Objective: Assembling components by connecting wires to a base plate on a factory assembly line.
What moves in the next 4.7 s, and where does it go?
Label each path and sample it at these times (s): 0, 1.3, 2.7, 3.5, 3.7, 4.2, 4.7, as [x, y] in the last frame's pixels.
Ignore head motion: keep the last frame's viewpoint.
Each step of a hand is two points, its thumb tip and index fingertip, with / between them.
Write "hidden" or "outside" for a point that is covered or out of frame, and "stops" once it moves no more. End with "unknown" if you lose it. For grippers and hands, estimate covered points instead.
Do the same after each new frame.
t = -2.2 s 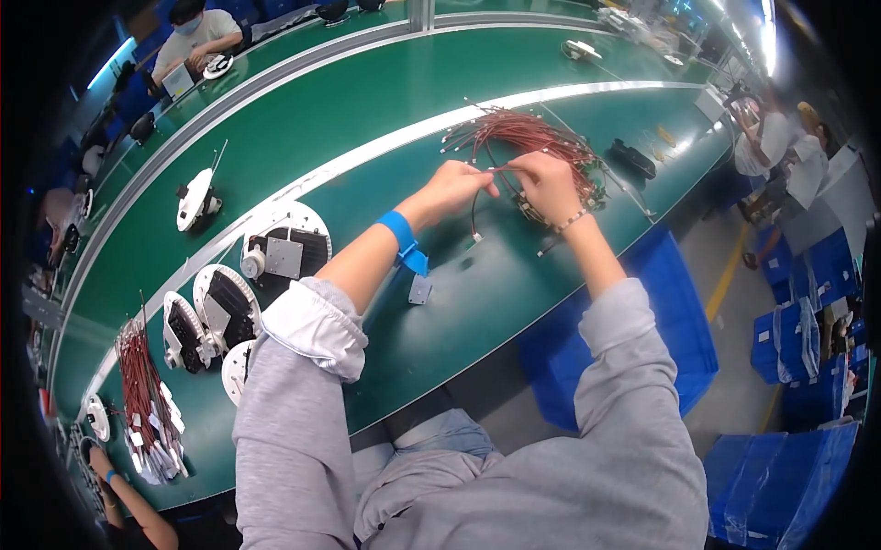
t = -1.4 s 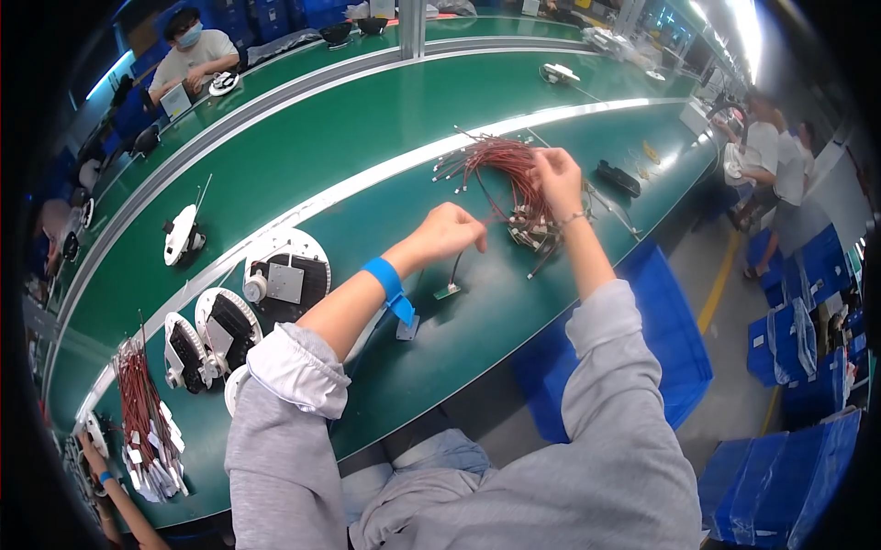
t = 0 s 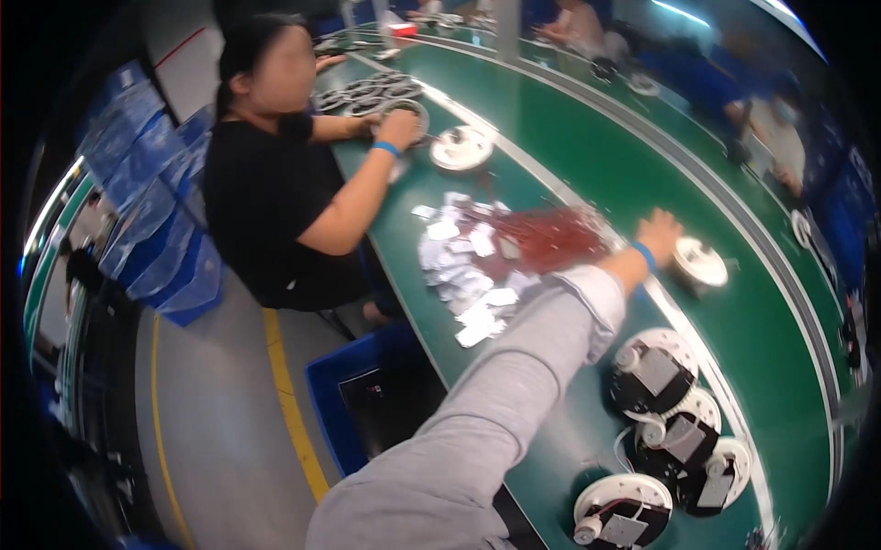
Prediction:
round white base plate with black motor unit: [699, 264] [643, 226] [580, 319] stops
round white base plate with black motor unit: [622, 514] [622, 514] [622, 514] [624, 521] [624, 523] [633, 520] [643, 513]
pair of red wires with small boards: hidden outside [646, 546] [641, 529] stops
left hand: [662, 249]/[670, 227] [627, 278]/[627, 218] [646, 530]/[647, 526] [629, 498]/[636, 494] [616, 506]/[638, 500] [612, 510]/[628, 506] [612, 510]/[631, 504]
right hand: [770, 542]/[769, 536] outside/[762, 546] outside [643, 539]/[646, 538] stops

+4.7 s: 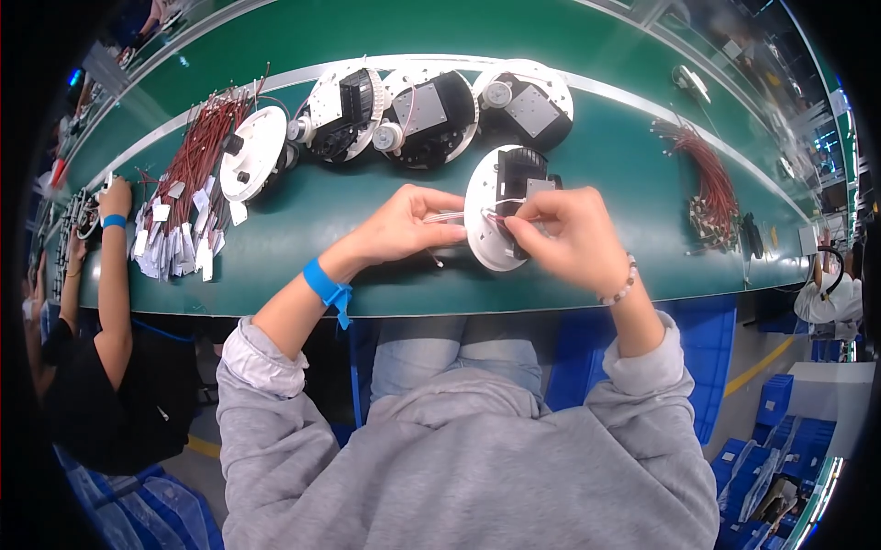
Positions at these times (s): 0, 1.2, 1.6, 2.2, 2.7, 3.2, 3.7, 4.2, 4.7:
pair of red wires with small boards: [502, 220] [509, 205] [523, 201] [512, 220] [519, 221] [527, 223] [543, 225] [515, 200] [509, 207]
left hand: [464, 234]/[481, 211] [481, 225]/[495, 206] [476, 225]/[483, 213] [479, 234]/[496, 211] [490, 223]/[501, 207] [473, 202]/[471, 194] [474, 205]/[471, 194] [455, 216]/[463, 182] [473, 210]/[481, 207]
right hand: [516, 218]/[524, 221] [520, 204]/[528, 201] [538, 209]/[529, 198] [528, 231]/[519, 221] [524, 210]/[515, 204] [544, 234]/[556, 229] [576, 250]/[574, 227] [571, 209]/[563, 199] [534, 217]/[526, 175]

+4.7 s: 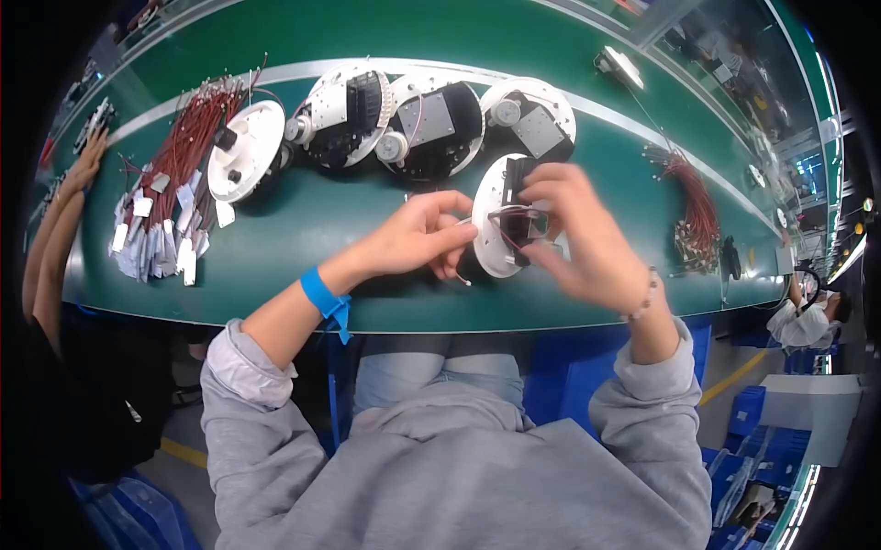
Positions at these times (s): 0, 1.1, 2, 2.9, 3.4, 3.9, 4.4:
round white base plate with black motor unit: [512, 214] [526, 223] [480, 238] hidden hidden hidden [131, 140]
round white base plate with black motor unit: [619, 67] [619, 67] [619, 67] [619, 67] [671, 26] [845, 172] [581, 263]
pair of red wires with small boards: [512, 227] [509, 220] [503, 245] hidden hidden hidden hidden
left hand: [476, 228]/[482, 223] [473, 238]/[487, 231] [464, 237]/[463, 262] unknown
right hand: [537, 239]/[534, 198] [600, 192]/[568, 184] [552, 224]/[541, 178] [570, 84]/[569, 86] [573, 23]/[568, 27] [680, 18]/[666, 27] [588, 174]/[566, 183]

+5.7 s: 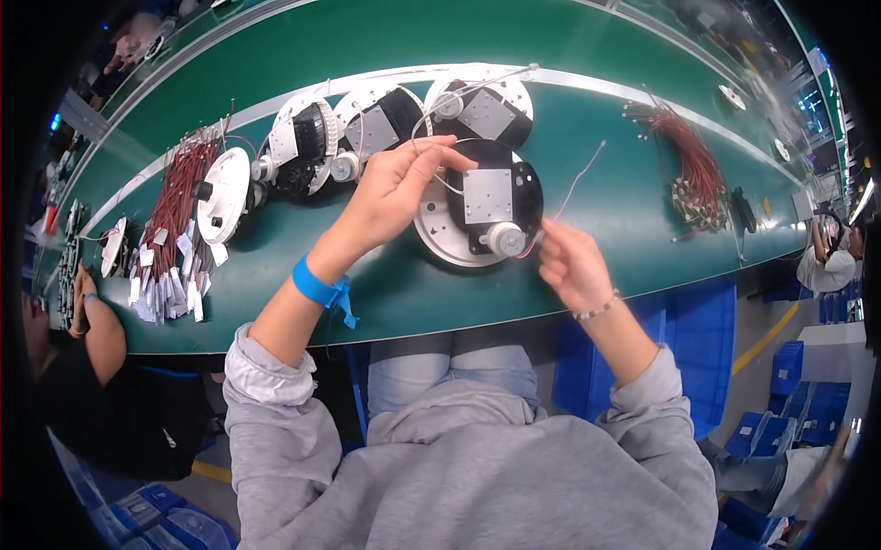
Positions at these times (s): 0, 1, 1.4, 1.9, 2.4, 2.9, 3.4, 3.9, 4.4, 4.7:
round white base plate with black motor unit: [478, 203] [519, 264] [544, 264] [544, 264] [500, 244] [522, 247] [527, 253] [525, 261] [522, 263] [534, 267]
left hand: [439, 148]/[464, 164] [516, 205]/[522, 191] [451, 171]/[436, 95] [434, 151]/[462, 116] [450, 238]/[446, 235] [496, 235]/[492, 235] [514, 234]/[509, 238] [473, 208]/[487, 207] [484, 224]/[488, 223] [485, 228]/[491, 236]
right hand: [549, 222]/[544, 230] [501, 155]/[479, 141] [499, 154]/[488, 151] [484, 177]/[481, 164] [513, 216]/[506, 211] [541, 208]/[539, 205] [557, 215]/[557, 213] [530, 244]/[530, 231] [507, 229]/[507, 214] [536, 215]/[515, 177]

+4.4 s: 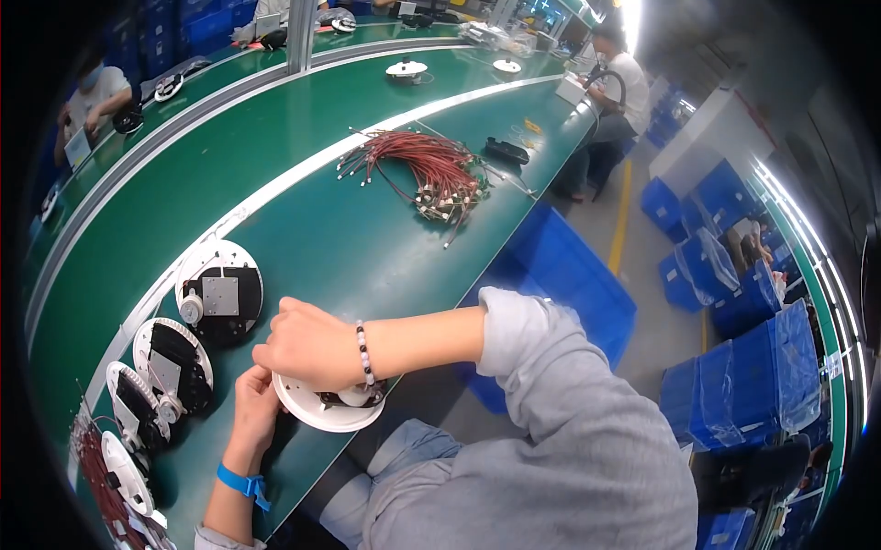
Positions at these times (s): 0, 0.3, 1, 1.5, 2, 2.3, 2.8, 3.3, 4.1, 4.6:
round white base plate with black motor unit: [330, 388] [334, 390] [327, 382] [330, 395] [309, 384] [287, 400] stops
left hand: [289, 374]/[293, 370] [288, 382]/[298, 382] [179, 415]/[183, 412] [288, 392]/[290, 384] [229, 392]/[230, 394] [186, 423]/[160, 373] [130, 489]/[111, 461] [141, 485]/[125, 459] [133, 523]/[127, 522] [107, 496]/[111, 505]
right hand: [299, 373]/[289, 364] [299, 358]/[271, 334] [292, 327]/[306, 345] [299, 376]/[315, 362] [269, 342]/[298, 349] [371, 179]/[386, 174] [470, 161]/[474, 158] [476, 202]/[470, 195] [484, 164]/[472, 154] [495, 187]/[478, 167]

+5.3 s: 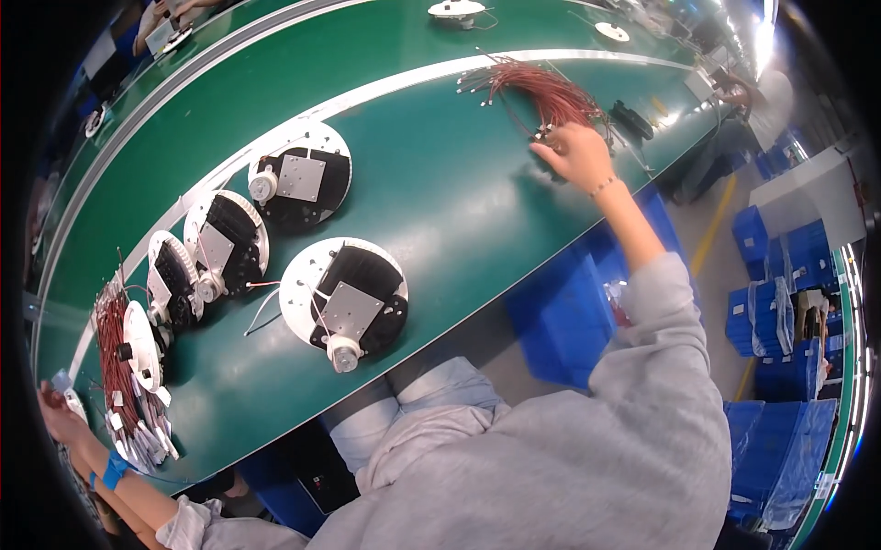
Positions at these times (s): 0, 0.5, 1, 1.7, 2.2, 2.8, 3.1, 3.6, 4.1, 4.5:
red wire with white square board: hidden [63, 303] [261, 297] [407, 273] [329, 249] [325, 289] [323, 297] [312, 303] [313, 300] [306, 289]
red wire with small green board: hidden [557, 111] [311, 348] [409, 314] [338, 249] [331, 288] [325, 297] [314, 303] [316, 300] [308, 289]
right hand: [537, 149]/[551, 140] [548, 64]/[551, 73] [323, 369]/[333, 370] [447, 194]/[404, 267] [379, 248]/[381, 254] [348, 273]/[358, 275] [334, 295]/[336, 292] [328, 309]/[325, 306] [328, 298]/[325, 299] [314, 283]/[306, 278]

